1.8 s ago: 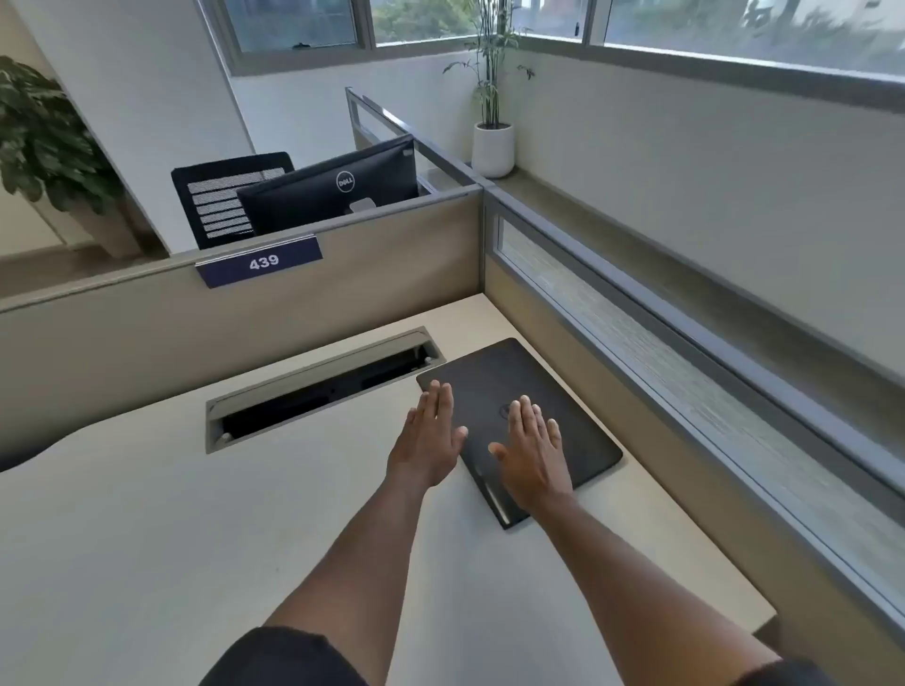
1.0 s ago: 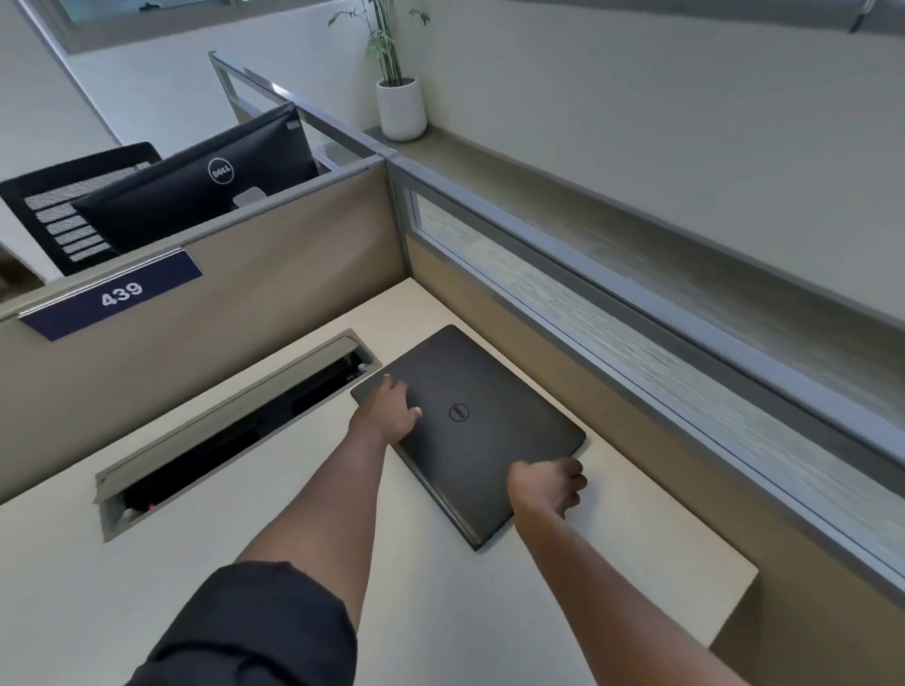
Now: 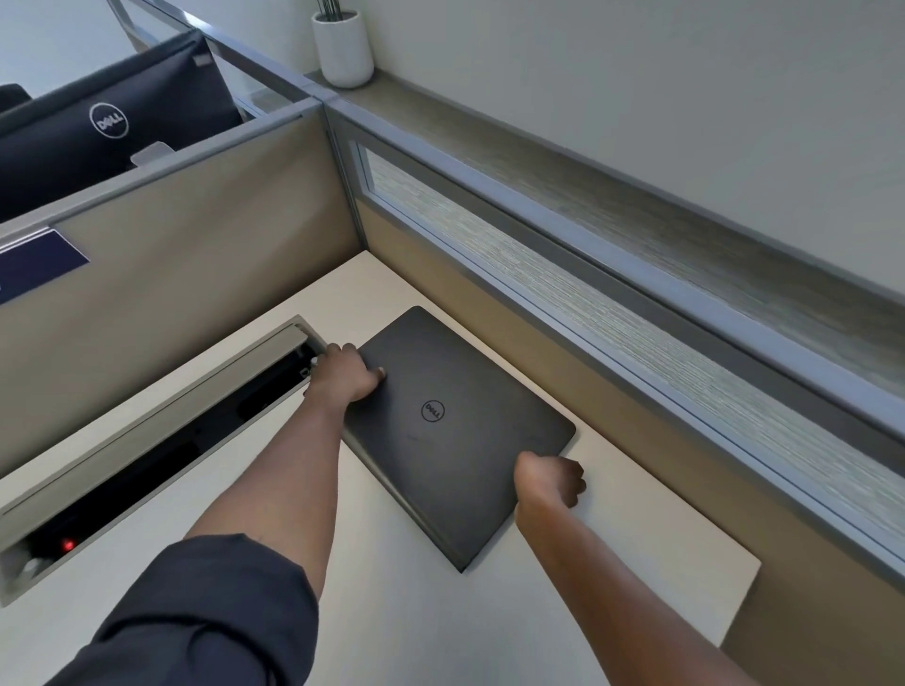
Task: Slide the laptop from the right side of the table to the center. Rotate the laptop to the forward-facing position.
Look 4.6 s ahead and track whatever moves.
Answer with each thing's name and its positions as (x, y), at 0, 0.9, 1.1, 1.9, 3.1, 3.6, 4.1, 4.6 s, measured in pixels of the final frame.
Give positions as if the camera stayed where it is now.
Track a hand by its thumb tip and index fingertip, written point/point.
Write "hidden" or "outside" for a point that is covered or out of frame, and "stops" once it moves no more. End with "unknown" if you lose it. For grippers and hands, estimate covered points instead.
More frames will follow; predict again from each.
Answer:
dark gray Dell laptop: (433, 413) (415, 452) (395, 476) (210, 638) (181, 657) (166, 678) stops
left hand: (383, 370)/(348, 357) (321, 420)/(298, 432) (286, 459)/(266, 479) outside outside outside outside outside
right hand: (533, 467)/(556, 476) (537, 465)/(537, 466) (515, 466)/(513, 467) (322, 501)/(320, 506) (291, 552)/(300, 518) (328, 678)/(309, 547) (257, 604)/(263, 533) (199, 601)/(203, 549)

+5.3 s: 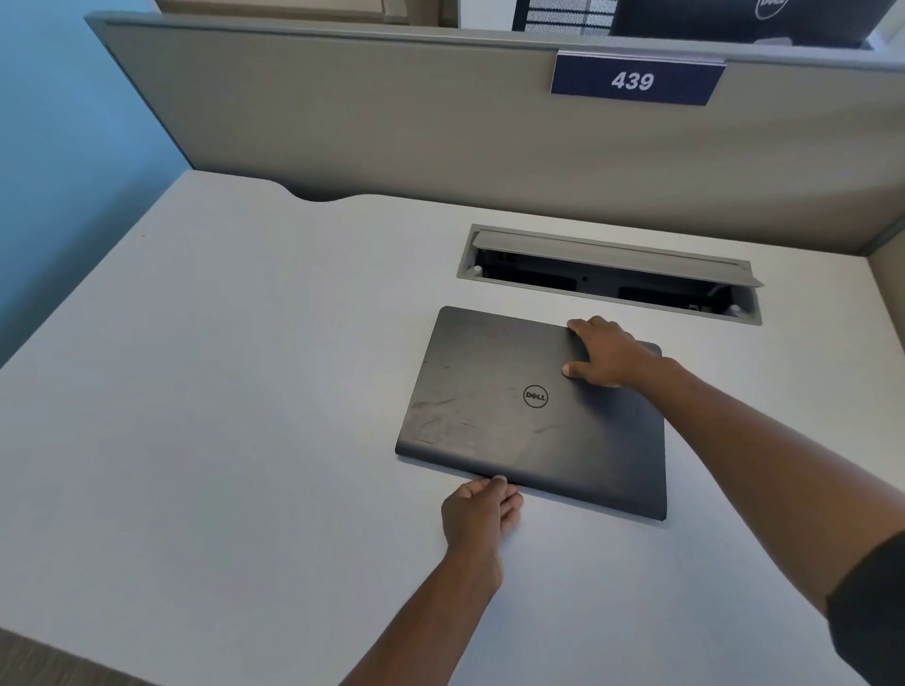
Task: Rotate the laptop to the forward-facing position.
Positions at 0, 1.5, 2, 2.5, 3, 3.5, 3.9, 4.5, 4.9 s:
dark gray Dell laptop: (536, 399) (542, 411) (543, 406) (548, 398) (545, 398) (548, 390) stops
left hand: (505, 484)/(508, 486) (492, 449)/(470, 454) (485, 406)/(468, 405) (494, 366)/(477, 363) (519, 332)/(512, 322) (553, 322)/(553, 320) (559, 330)/(561, 324) (532, 406)/(521, 362) (490, 481)/(452, 407)
right hand: (564, 370)/(574, 330) (588, 412)/(624, 385) (592, 426)/(644, 416) (593, 443)/(636, 453) (591, 491)/(579, 505) (562, 486)/(528, 492) (544, 471)/(525, 482) (611, 486)/(604, 485) (626, 481)/(674, 445)

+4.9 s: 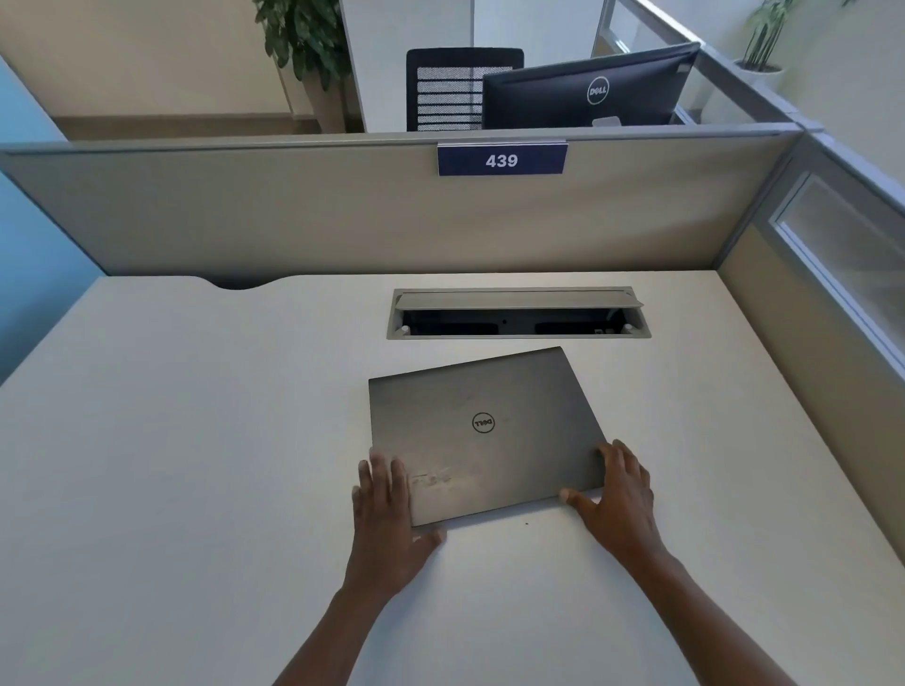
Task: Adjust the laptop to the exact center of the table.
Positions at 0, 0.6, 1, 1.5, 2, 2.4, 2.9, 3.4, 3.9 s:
left hand: (444, 526)/(397, 461) (426, 521)/(377, 440) (424, 511)/(382, 426) (420, 509)/(382, 424) (418, 508)/(379, 424) (417, 507)/(380, 426) (407, 502)/(378, 435) (458, 504)/(412, 426) (478, 471)/(465, 430)
right hand: (565, 496)/(598, 454) (577, 499)/(605, 445) (579, 501)/(605, 451) (586, 501)/(605, 451) (590, 500)/(605, 452) (592, 501)/(603, 452) (593, 501)/(604, 453) (561, 497)/(589, 447) (510, 469)/(529, 428)

